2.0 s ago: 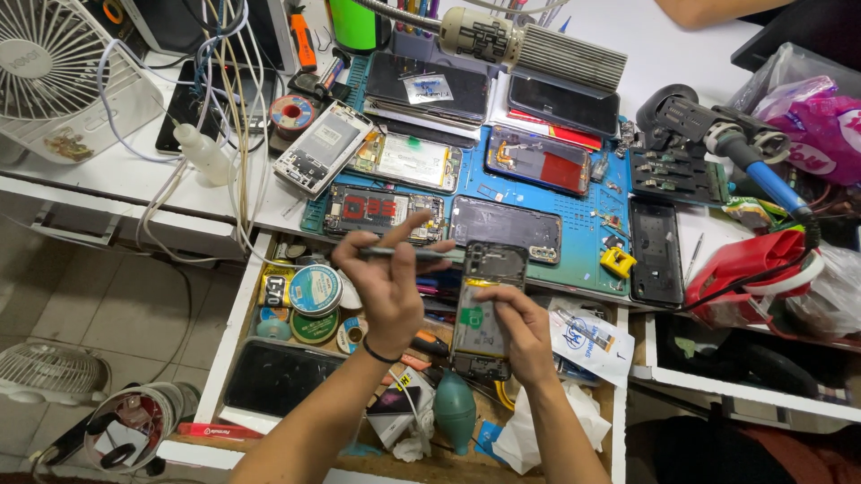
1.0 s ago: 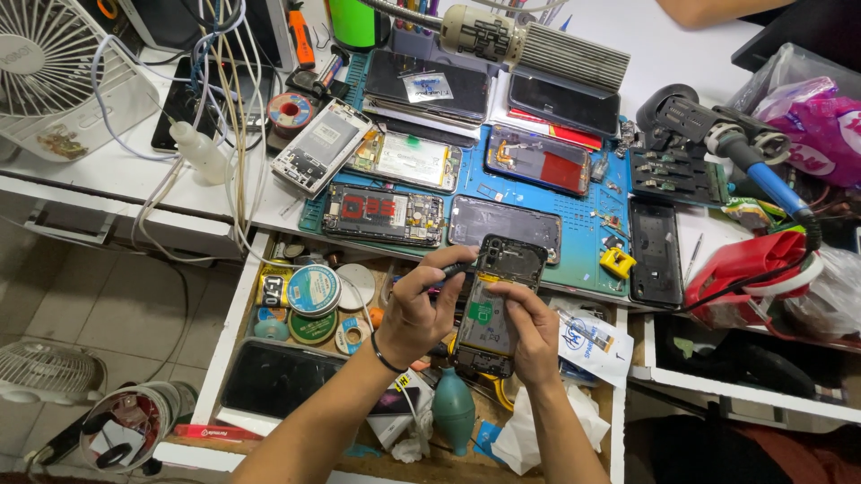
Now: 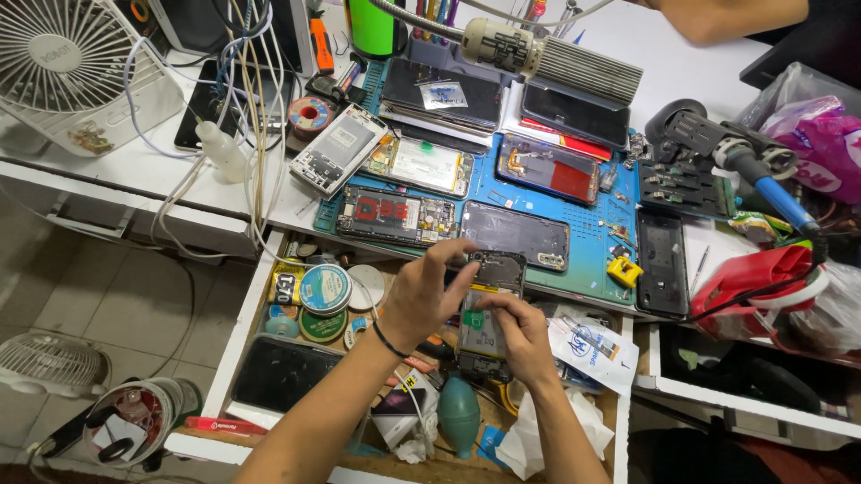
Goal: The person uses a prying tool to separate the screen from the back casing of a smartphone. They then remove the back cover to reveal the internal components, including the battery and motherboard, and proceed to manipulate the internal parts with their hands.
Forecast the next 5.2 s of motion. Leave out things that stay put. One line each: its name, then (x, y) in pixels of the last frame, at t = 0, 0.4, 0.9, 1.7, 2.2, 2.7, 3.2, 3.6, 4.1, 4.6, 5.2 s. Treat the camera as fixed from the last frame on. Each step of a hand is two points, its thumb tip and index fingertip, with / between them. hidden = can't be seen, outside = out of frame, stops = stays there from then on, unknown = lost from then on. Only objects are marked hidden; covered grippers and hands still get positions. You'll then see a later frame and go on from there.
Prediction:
slim dark precision screwdriver: (457, 261) (457, 260) (462, 259) (458, 256) hidden hidden hidden (461, 239) (447, 253) (435, 248) (449, 254)
left hand: (473, 271)/(463, 258) (477, 263)/(461, 253) (481, 264)/(462, 254) (477, 263)/(467, 247) (474, 252)/(459, 235) (483, 243)/(475, 222) (483, 252)/(479, 223) (468, 244)/(465, 234) (455, 254)/(444, 239) (446, 250)/(443, 239) (453, 257)/(457, 246)
right hand: (498, 307)/(476, 306) (498, 308)/(477, 310) (506, 301)/(487, 304) (492, 308)/(480, 310) (487, 307)/(473, 307) (485, 305)/(470, 305) (486, 305)/(469, 304) (487, 296)/(472, 295) (492, 285)/(475, 299) (476, 292)/(477, 305) (480, 292)/(482, 307)

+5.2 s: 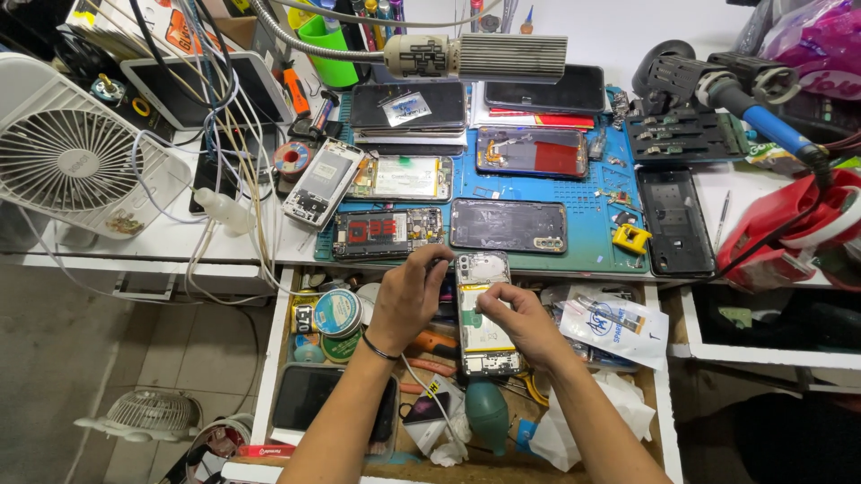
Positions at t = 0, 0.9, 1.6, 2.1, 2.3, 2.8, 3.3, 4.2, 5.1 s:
slim dark precision screwdriver: (437, 265) (462, 229) (457, 229) (454, 230) (454, 230) (455, 232) (443, 217) (446, 223) hidden
left hand: (442, 267)/(442, 256) (473, 240)/(468, 220) (480, 248)/(463, 218) (471, 241)/(453, 215) (472, 243)/(460, 216) (469, 246)/(456, 217) (448, 228)/(448, 209) (455, 228)/(454, 210) (467, 282)/(459, 265)
right hand: (478, 296)/(484, 310) (477, 292)/(483, 307) (477, 291)/(481, 305) (474, 289)/(486, 308) (478, 287)/(490, 310) (475, 285)/(486, 306) (474, 285)/(479, 305) (472, 292)/(475, 310) (481, 308)/(486, 329)

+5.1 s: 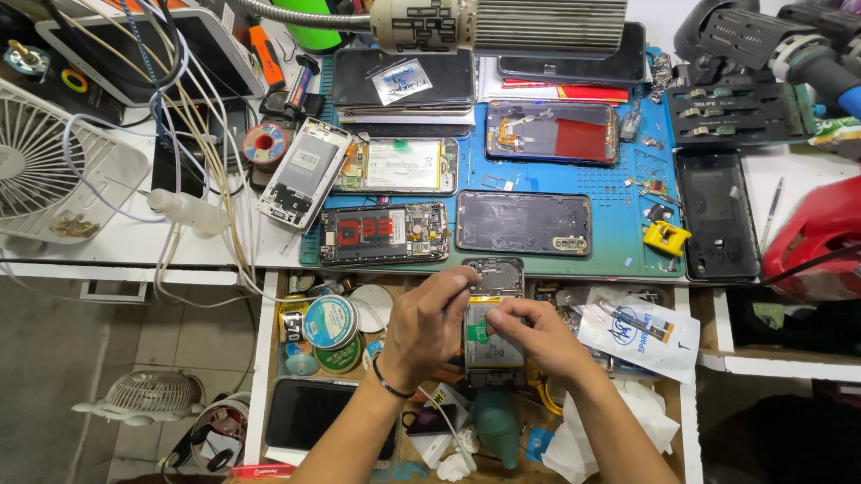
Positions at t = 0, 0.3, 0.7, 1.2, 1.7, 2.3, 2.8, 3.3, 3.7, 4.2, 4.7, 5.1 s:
slim dark precision screwdriver: hidden hidden hidden hidden hidden hidden hidden hidden hidden (484, 235) (458, 234) (484, 239)
left hand: (471, 294)/(463, 280) (471, 291)/(465, 275) (471, 280)/(470, 271) (497, 241)/(498, 227) (505, 242)/(500, 241) (519, 254)/(495, 231) (513, 256)/(493, 226) (505, 253)/(491, 222) (509, 258)/(500, 215) (491, 239)/(499, 216) (470, 239)/(467, 222) (498, 243)/(497, 231)
right hand: (486, 314)/(491, 336) (485, 314)/(490, 336) (488, 311)/(491, 331) (490, 302)/(492, 319) (490, 300)/(491, 317) (491, 301)/(492, 318) (488, 298)/(492, 316) (489, 300)/(492, 317) (489, 297)/(489, 313) (488, 293)/(490, 311) (490, 285)/(489, 308) (488, 288)/(486, 304)

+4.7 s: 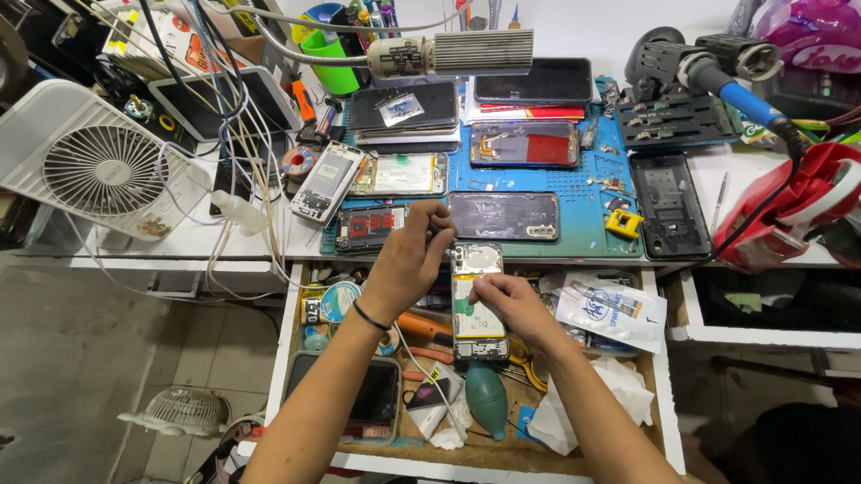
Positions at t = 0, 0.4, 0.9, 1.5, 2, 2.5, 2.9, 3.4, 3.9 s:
slim dark precision screwdriver: (437, 229) (463, 236) hidden hidden hidden hidden hidden (465, 229) (477, 255)
left hand: (447, 233)/(444, 219) (475, 240)/(473, 230) (490, 252)/(503, 234) (484, 258)/(503, 224) (505, 235)/(480, 226) (497, 242)/(478, 225) (500, 250)/(483, 226) (473, 236)/(472, 224) (466, 259)/(466, 257)

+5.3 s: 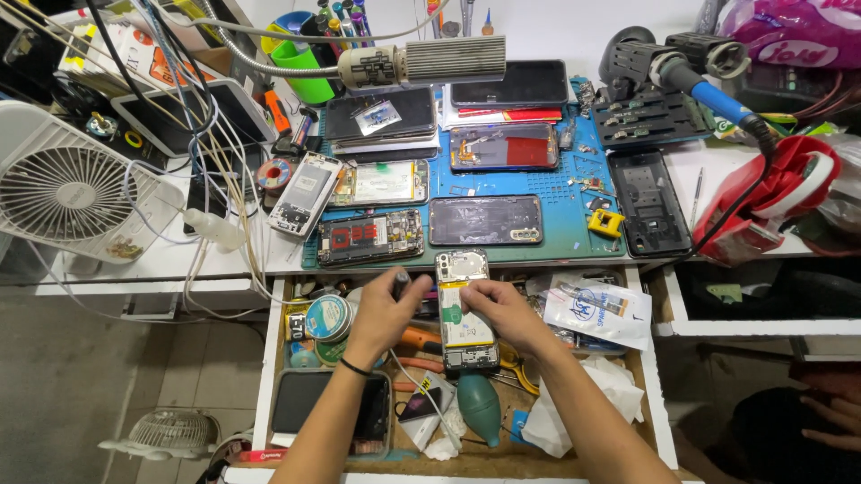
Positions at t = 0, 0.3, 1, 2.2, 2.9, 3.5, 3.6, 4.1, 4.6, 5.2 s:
opened smartphone with exposed battery and green sticker: (467, 311) (476, 307) (490, 302) (466, 299) stops
slim dark precision screwdriver: (400, 285) (436, 307) (455, 304) (404, 230) (402, 233) (420, 235) (422, 233) (430, 222) (431, 229) (433, 230)
left hand: (429, 282)/(408, 302) (476, 317)/(442, 325) (486, 311)/(454, 320) (405, 227)/(403, 215) (407, 231)/(405, 229) (428, 233)/(432, 221) (438, 236)/(441, 219) (453, 223)/(430, 213) (453, 238)/(431, 213) (445, 243)/(431, 216)
right hand: (460, 291)/(463, 311) (482, 288)/(488, 311) (512, 211)/(511, 196) (480, 288)/(454, 271) (480, 293)/(453, 277) (481, 294)/(453, 278) (483, 290)/(457, 274) (477, 291)/(454, 265) (482, 290)/(465, 256) (478, 289)/(461, 255)

